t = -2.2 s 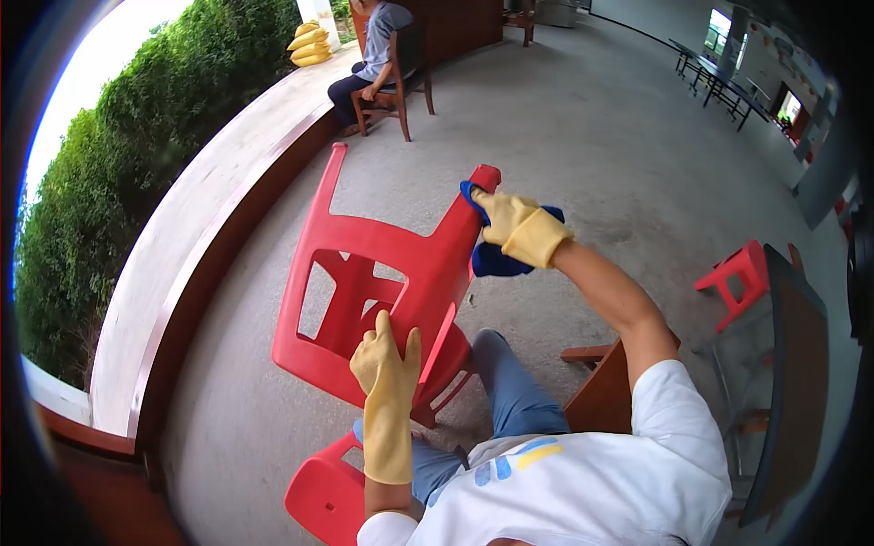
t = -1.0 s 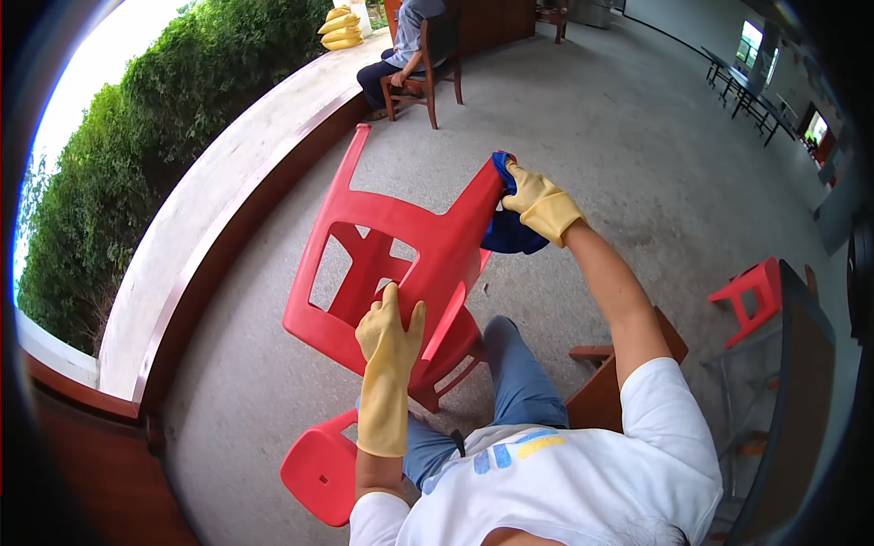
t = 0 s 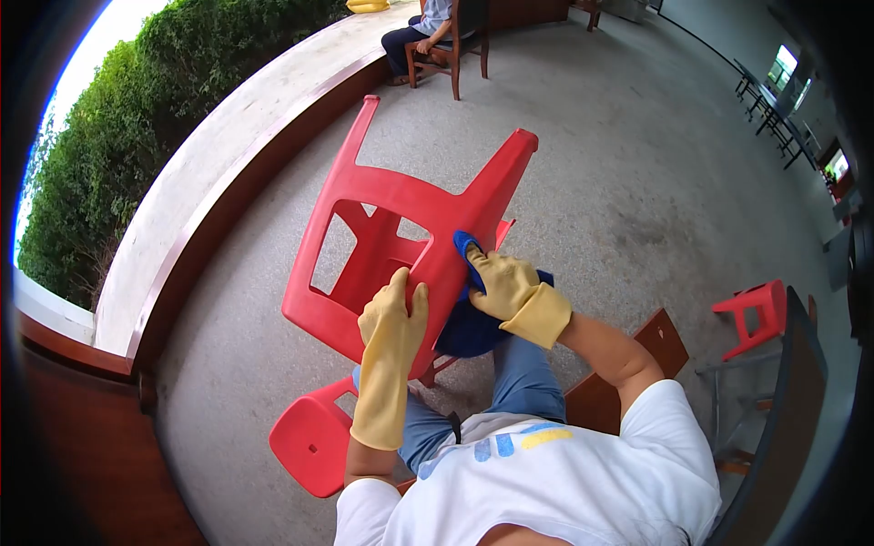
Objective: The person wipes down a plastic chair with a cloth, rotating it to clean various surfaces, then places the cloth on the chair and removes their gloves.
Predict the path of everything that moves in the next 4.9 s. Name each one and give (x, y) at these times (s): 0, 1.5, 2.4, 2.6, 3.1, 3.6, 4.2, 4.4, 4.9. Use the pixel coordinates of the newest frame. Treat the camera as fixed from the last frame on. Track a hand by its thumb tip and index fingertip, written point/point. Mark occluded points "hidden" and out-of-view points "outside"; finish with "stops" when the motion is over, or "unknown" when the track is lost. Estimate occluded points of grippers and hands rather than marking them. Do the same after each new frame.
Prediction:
red plastic stool: (407, 239) (418, 241) (422, 238) stops
blue cloth: (468, 319) (462, 352) (472, 311) (471, 317) (465, 341) (464, 341) (466, 331) (462, 351) (472, 328)
left hand: (421, 286)/(403, 271) (434, 272)/(416, 261) (430, 266)/(422, 259) stops
right hand: (479, 288)/(466, 233) (467, 329)/(466, 275) (463, 320)/(477, 268) (464, 334)/(479, 277) (458, 335)/(474, 271) (458, 341)/(474, 276) (461, 330)/(481, 266) (461, 338)/(478, 276) (465, 317)/(485, 265)

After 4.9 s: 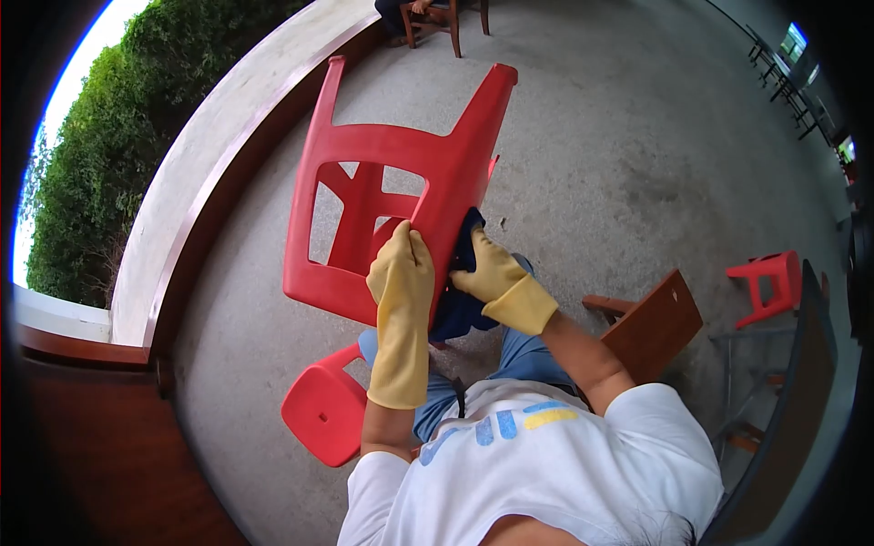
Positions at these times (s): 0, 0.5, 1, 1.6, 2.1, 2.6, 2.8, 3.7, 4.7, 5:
blue cloth: (459, 295) (465, 237) (473, 214) (445, 334) (474, 277) (508, 183) (520, 160) (514, 194) (512, 191) (507, 198)
left hand: (411, 231)/(403, 223) (412, 231)/(405, 224) (402, 236)/(399, 228) (405, 228)/(394, 235) (415, 222)/(399, 216) (403, 236)/(384, 224) stops
right hand: (450, 283)/(473, 225) (459, 269)/(464, 212) (473, 233)/(468, 188) (441, 326)/(410, 290) (473, 272)/(467, 214) (503, 155)/(513, 103) (512, 144)/(518, 93) (510, 170)/(526, 112) stops

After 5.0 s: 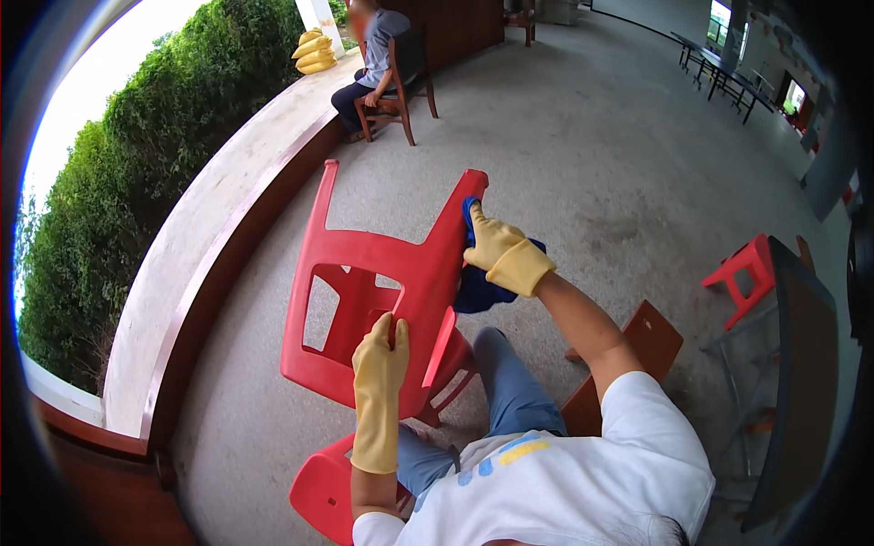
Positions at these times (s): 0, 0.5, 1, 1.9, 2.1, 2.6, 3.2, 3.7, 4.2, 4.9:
blue cloth: (477, 277) (474, 278) (476, 290) (484, 257) (463, 318) (446, 283) (475, 306) (481, 263) (484, 246) (477, 253)
right hand: (472, 254)/(479, 201) (471, 255)/(481, 203) (471, 259)/(474, 208) (476, 236)/(468, 197) (454, 305)/(435, 263) (465, 290)/(439, 249) (468, 278)/(439, 248) (479, 237)/(463, 200) (477, 216)/(481, 175) (473, 240)/(475, 199)

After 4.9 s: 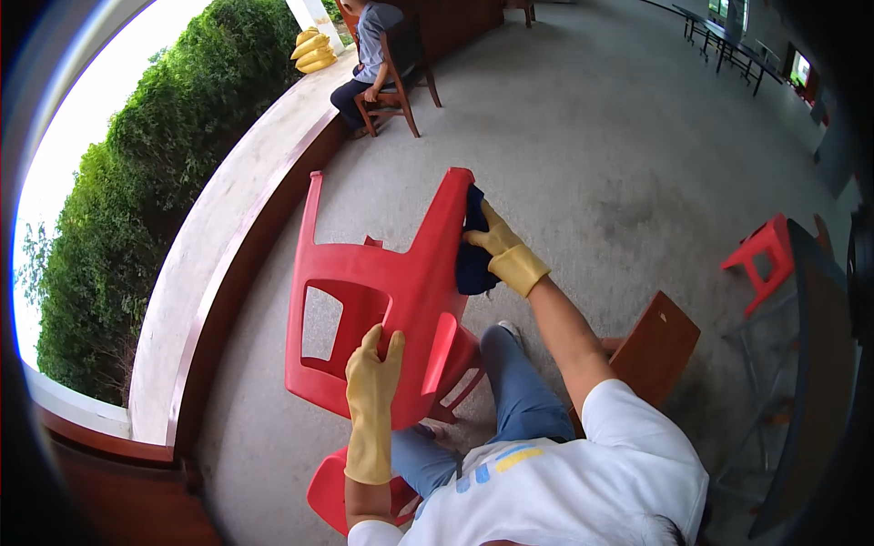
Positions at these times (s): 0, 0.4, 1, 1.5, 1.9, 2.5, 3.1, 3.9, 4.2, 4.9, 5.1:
blue cloth: (472, 254) (491, 279) (396, 314) (410, 302) stops
left hand: (398, 335)/(375, 330) (397, 335)/(376, 328) (391, 362)/(369, 338) (376, 383)/(353, 367) (497, 402)/(486, 381) (485, 330)/(491, 329) (471, 358)/(471, 359) (467, 373)/(464, 389) stops
right hand: (466, 241)/(467, 196) (500, 264)/(494, 225) (381, 282)/(377, 234) (473, 231)/(454, 224) (506, 298)/(498, 287) (551, 415)/(543, 383) unknown

